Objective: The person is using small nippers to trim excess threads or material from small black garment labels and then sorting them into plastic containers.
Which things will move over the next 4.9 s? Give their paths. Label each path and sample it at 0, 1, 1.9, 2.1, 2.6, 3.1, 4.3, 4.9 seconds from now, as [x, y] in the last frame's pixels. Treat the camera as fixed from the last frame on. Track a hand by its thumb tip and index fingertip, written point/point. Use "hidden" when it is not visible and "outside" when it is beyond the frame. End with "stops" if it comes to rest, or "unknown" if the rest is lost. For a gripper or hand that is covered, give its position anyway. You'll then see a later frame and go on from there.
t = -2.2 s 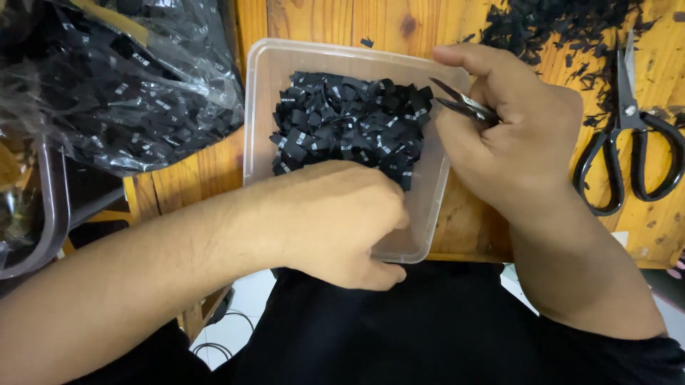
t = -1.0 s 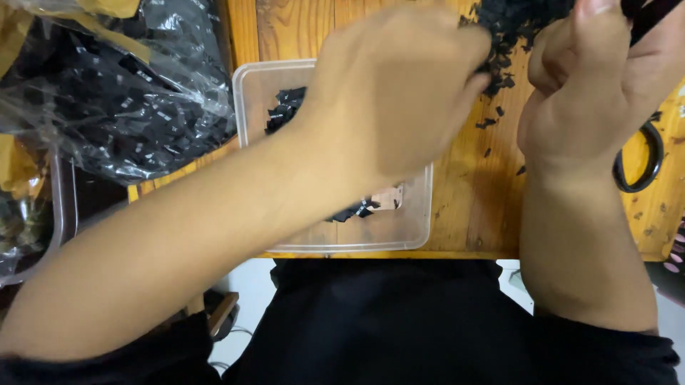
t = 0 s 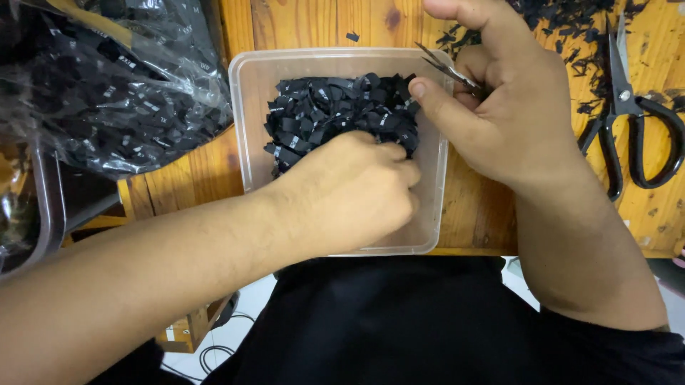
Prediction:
small black thread nippers: [460, 78] outside [492, 42] [486, 42] [484, 46] [487, 56] [477, 53] [481, 56]
clear square tub of black labels: [339, 152] [357, 143] [367, 141] [362, 142] [364, 140] [364, 142] [352, 135] [354, 127]
left hand: [380, 200]/[378, 214] [513, 15]/[475, 15] [377, 207]/[378, 207] [391, 157]/[396, 152] [369, 182]/[347, 186] [390, 200]/[405, 148] [321, 152]/[379, 124] [382, 112]/[406, 84]
right hand: [423, 80]/[435, 15] outside [453, 39]/[462, 6] [448, 39]/[456, 6] [449, 46]/[456, 12] [448, 50]/[457, 17] [443, 49]/[442, 26] [439, 47]/[441, 27]

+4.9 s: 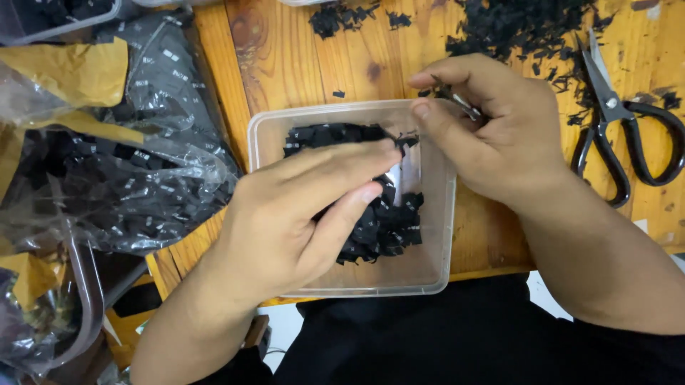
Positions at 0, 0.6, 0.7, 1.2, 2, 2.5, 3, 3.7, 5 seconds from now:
small black thread nippers: [460, 104] [460, 101] [458, 103] [441, 112] [497, 113] [505, 152] [491, 84] [474, 98] [461, 104]
clear square tub of black labels: [351, 199] [348, 203] [347, 203] [366, 209] [409, 246] stops
small black garment label: hidden hidden hidden hidden [414, 186] [429, 161] [429, 35] [446, 83] [468, 79]
left hand: [374, 186]/[392, 158] [347, 181]/[377, 175] [334, 177]/[373, 174] [385, 182]/[368, 185] [402, 196]/[402, 203] [442, 193]/[445, 151] [420, 50]/[423, 46] [438, 91]/[445, 89] [456, 84]/[463, 91]
right hand: [419, 101]/[418, 83] [423, 98]/[418, 79] [423, 97]/[417, 80] [405, 114]/[399, 99] [440, 133]/[425, 98] [441, 160]/[438, 159] [444, 95]/[430, 64] [494, 120]/[435, 123] [467, 124]/[432, 130]

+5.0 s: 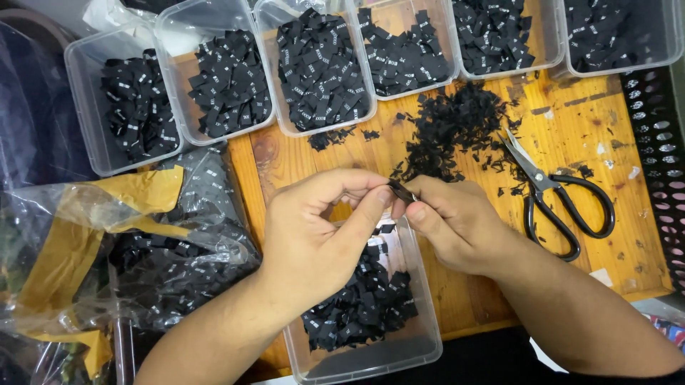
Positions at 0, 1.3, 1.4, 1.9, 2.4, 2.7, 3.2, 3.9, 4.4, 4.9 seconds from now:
small black thread nippers: [408, 195] [406, 195] [406, 195] [411, 190] [427, 193] [436, 188] [448, 188] [451, 182] [455, 158] [458, 165]
left hand: [386, 190]/[392, 194] [381, 191]/[383, 191] [381, 191]/[383, 192] [384, 192]/[386, 187] [387, 187]/[389, 182] [378, 187]/[379, 160] [369, 191]/[404, 171] [384, 202]/[412, 189] [92, 100]/[104, 108] [216, 167]/[212, 167]
right hand: [411, 209]/[394, 212] [407, 203]/[422, 222] [407, 203]/[422, 222] [414, 198]/[424, 223] [423, 203]/[423, 210] [422, 201]/[429, 207] [409, 203]/[416, 196] [418, 200]/[422, 185] [434, 168]/[430, 148] [430, 170]/[434, 152]

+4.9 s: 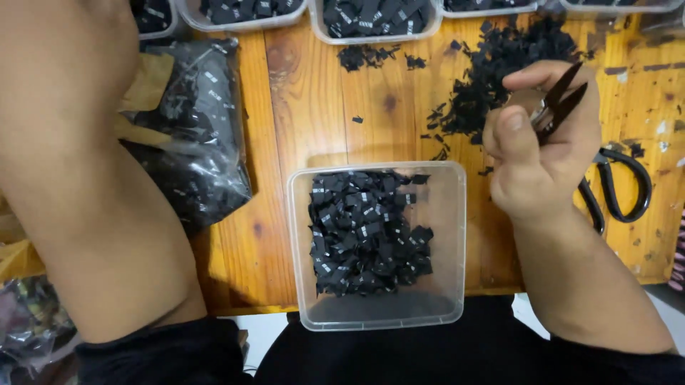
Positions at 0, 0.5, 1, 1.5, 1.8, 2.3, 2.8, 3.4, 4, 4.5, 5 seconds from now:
small black thread nippers: [550, 110] [564, 143] [547, 174] [529, 180] [545, 175] [553, 175] [545, 183] [539, 168] [527, 164] [515, 159] [514, 156]
small black garment label: hidden hidden hidden [485, 195] [487, 188] [473, 172] [446, 153] [450, 118] [455, 116] [462, 122] [460, 125]
left hand: [227, 62]/[223, 61] [309, 188]/[326, 211] [329, 198]/[336, 214] [471, 184]/[486, 183] [476, 172]/[495, 165] [484, 178]/[492, 155] [455, 163]/[444, 163] [442, 119]/[455, 108] [453, 127]/[458, 113] [456, 131]/[455, 125] [445, 128]/[458, 120]
right hand: [515, 110]/[515, 89] [518, 136]/[530, 109] [509, 173]/[511, 133] [494, 186]/[463, 173] [496, 182]/[476, 182] [488, 184]/[491, 171] [490, 187]/[481, 170] [493, 172]/[480, 154] [541, 178]/[482, 143] [528, 170]/[476, 138] [527, 169]/[478, 137]

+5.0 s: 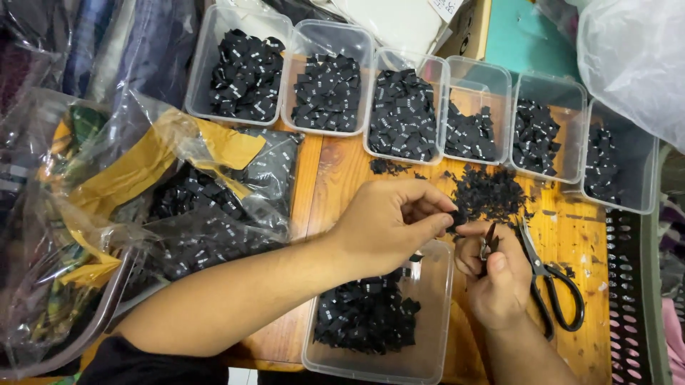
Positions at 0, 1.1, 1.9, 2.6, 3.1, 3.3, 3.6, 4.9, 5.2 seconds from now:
small black thread nippers: [487, 247] [491, 241] [462, 238] [462, 242] stops
right hand: [496, 255]/[462, 232] [502, 244]/[470, 222] [475, 240]/[454, 233] [476, 239]/[455, 231] [475, 239]/[454, 228] [476, 239]/[454, 229] stops

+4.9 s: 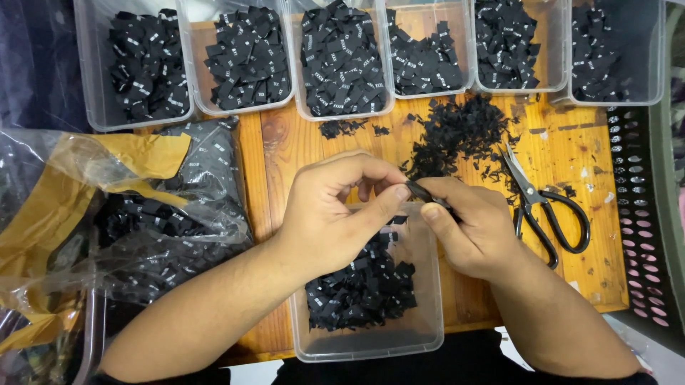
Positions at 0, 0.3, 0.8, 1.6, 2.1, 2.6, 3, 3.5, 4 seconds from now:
small black thread nippers: [433, 199] [432, 199] [442, 179] [443, 171] [448, 164] [439, 157] [434, 158] [437, 169] [435, 179]
left hand: [401, 189]/[407, 183] [401, 189]/[407, 182] [398, 184]/[401, 168] [120, 74]/[140, 73] [265, 184]/[277, 172] [273, 263]/[311, 245] [318, 251]/[329, 261] [354, 254]/[371, 249] [370, 239]/[372, 240]
right hand: [447, 195]/[424, 184] [446, 195]/[423, 182] [445, 191]/[423, 175] [441, 181]/[428, 162] [448, 177]/[433, 159] [441, 174]/[429, 154] [435, 170]/[420, 154] [432, 176]/[419, 160] [430, 187]/[418, 172]

